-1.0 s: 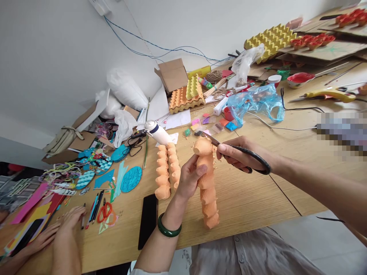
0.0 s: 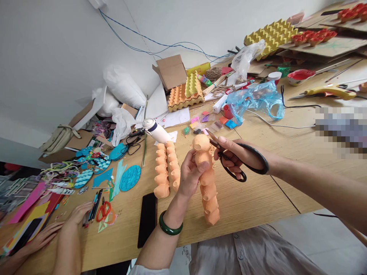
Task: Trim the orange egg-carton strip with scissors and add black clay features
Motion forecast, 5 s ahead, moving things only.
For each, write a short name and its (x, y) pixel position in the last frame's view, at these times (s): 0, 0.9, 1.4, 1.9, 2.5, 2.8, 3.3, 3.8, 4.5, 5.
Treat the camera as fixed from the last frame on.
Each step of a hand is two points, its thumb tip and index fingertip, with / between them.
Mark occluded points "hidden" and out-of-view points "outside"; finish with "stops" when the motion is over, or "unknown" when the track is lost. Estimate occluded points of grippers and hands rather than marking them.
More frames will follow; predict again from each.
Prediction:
orange egg-carton strip: (207, 181) (207, 182) (206, 183) (205, 186) (203, 185) (202, 184) (204, 180) (207, 168) (190, 144) (183, 151)
black-handled scissors: (225, 149) (226, 147) (230, 149) (232, 152) (226, 151) (222, 156) (232, 158) (232, 161) (216, 160) (214, 166)
left hand: (208, 160)/(203, 149) (209, 162)/(208, 148) (208, 164)/(209, 151) (209, 168)/(211, 153) unknown
right hand: (214, 135)/(219, 157) (214, 144)/(223, 157) (216, 161)/(229, 154) (219, 158)/(236, 158) (216, 142)/(221, 157) (216, 146)/(215, 162) (228, 163)/(224, 167) (229, 169)/(227, 167) (211, 166)/(211, 163) (213, 164)/(213, 174)

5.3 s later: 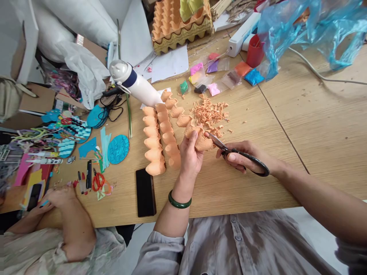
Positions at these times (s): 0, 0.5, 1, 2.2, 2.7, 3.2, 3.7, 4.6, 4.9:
orange egg-carton strip: (184, 121) (185, 122) (185, 124) (182, 116) (196, 118) (206, 122) (207, 125) stops
black-handled scissors: (228, 152) (228, 151) (226, 151) (235, 137) (241, 129) (234, 133) (232, 136) stops
left hand: (194, 130)/(198, 125) (196, 130)/(198, 124) (196, 131)/(199, 130) (207, 134)/(189, 125) (214, 138)/(204, 128) (221, 148)/(219, 132) (224, 148)/(220, 133) (221, 145)/(220, 135) (221, 145)/(220, 132)
right hand: (226, 157)/(225, 162) (223, 155)/(225, 162) (222, 156)/(226, 161) (234, 128)/(225, 140) (235, 133)/(230, 135) (234, 139)/(231, 129) (234, 138)/(227, 130) (231, 137)/(227, 131) (230, 139)/(227, 133)

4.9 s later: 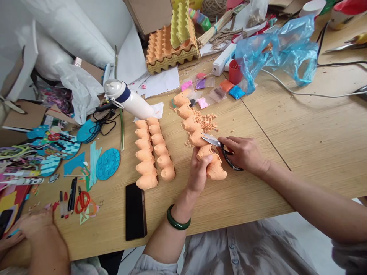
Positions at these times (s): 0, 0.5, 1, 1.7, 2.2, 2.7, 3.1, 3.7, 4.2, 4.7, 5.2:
orange egg-carton strip: (198, 136) (198, 133) (200, 136) (213, 140) (215, 142) (214, 141) (207, 137) (212, 148) (218, 159) (213, 161) (223, 166)
black-handled scissors: (221, 145) (225, 139) (222, 144) (227, 133) (226, 134) (228, 135) (231, 133) (229, 135) (227, 138) (226, 139) (224, 141)
left hand: (211, 153)/(209, 141) (212, 153)/(207, 141) (215, 155)/(210, 141) (226, 162)/(222, 152) (230, 163)/(226, 152) (229, 163)/(223, 150) (225, 161)/(217, 146) (215, 152)/(220, 149) (205, 148)/(206, 138) (198, 149)/(202, 139) (210, 151)/(209, 139)
right hand: (220, 147)/(217, 142) (220, 145)/(219, 137) (220, 146)/(218, 141) (226, 137)/(223, 129) (228, 137)/(223, 130) (224, 137)/(224, 134) (225, 137)/(223, 131) unknown

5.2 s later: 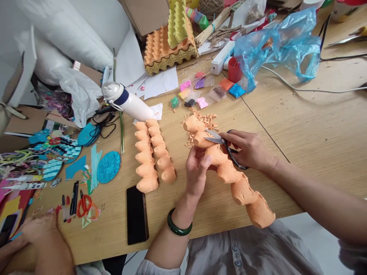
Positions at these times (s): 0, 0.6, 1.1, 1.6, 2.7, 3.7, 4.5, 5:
orange egg-carton strip: (224, 167) (227, 164) (211, 155) (208, 154) (200, 154) (187, 150) (192, 139) (188, 141)
black-handled scissors: (225, 141) (223, 143) (229, 135) (227, 135) (230, 150) (225, 145) (233, 146) (234, 145)
left hand: (210, 152)/(209, 140) (213, 151)/(210, 139) (193, 144)/(195, 139) (197, 148)/(190, 136) (210, 158)/(189, 147) (174, 139)/(174, 144) (186, 146)/(186, 141) (188, 145)/(188, 136)
right hand: (224, 144)/(217, 137) (229, 147)/(220, 142) (221, 143)/(222, 135) (224, 142)/(220, 135) (218, 161)/(233, 152) (213, 164)/(219, 146) (222, 160)/(221, 145) (224, 153)/(222, 139)

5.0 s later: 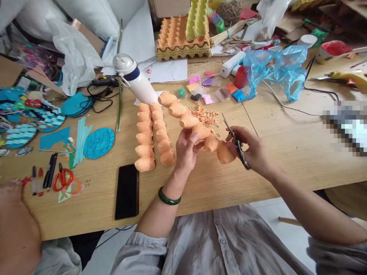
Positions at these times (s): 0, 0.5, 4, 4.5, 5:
orange egg-carton strip: (196, 128) (196, 127) hidden (210, 143) (194, 133)
black-handled scissors: (235, 137) (240, 142) (242, 168) (238, 167) (225, 155)
right hand: (226, 143)/(224, 132) (231, 148)/(230, 144) (234, 176)/(248, 177) (231, 173)/(232, 173) (223, 157)/(225, 155)

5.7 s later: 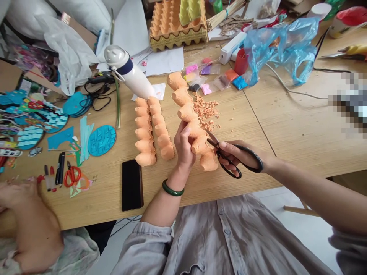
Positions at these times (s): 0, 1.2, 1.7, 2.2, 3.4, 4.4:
orange egg-carton strip: (192, 122) (191, 127) (189, 129) (190, 127) (195, 121) (199, 118)
black-handled scissors: (221, 149) (221, 141) (213, 141) (215, 137) (221, 124) (221, 127)
left hand: (190, 123)/(196, 120) (184, 124)/(194, 125) (191, 126)/(192, 124) (182, 123)/(193, 125) (185, 123)/(189, 119) (202, 125)/(191, 111)
right hand: (216, 143)/(221, 159) (219, 149)/(213, 141) (213, 144)/(206, 136) (207, 141)/(209, 142) (210, 136)/(210, 123) (213, 139)/(209, 125)

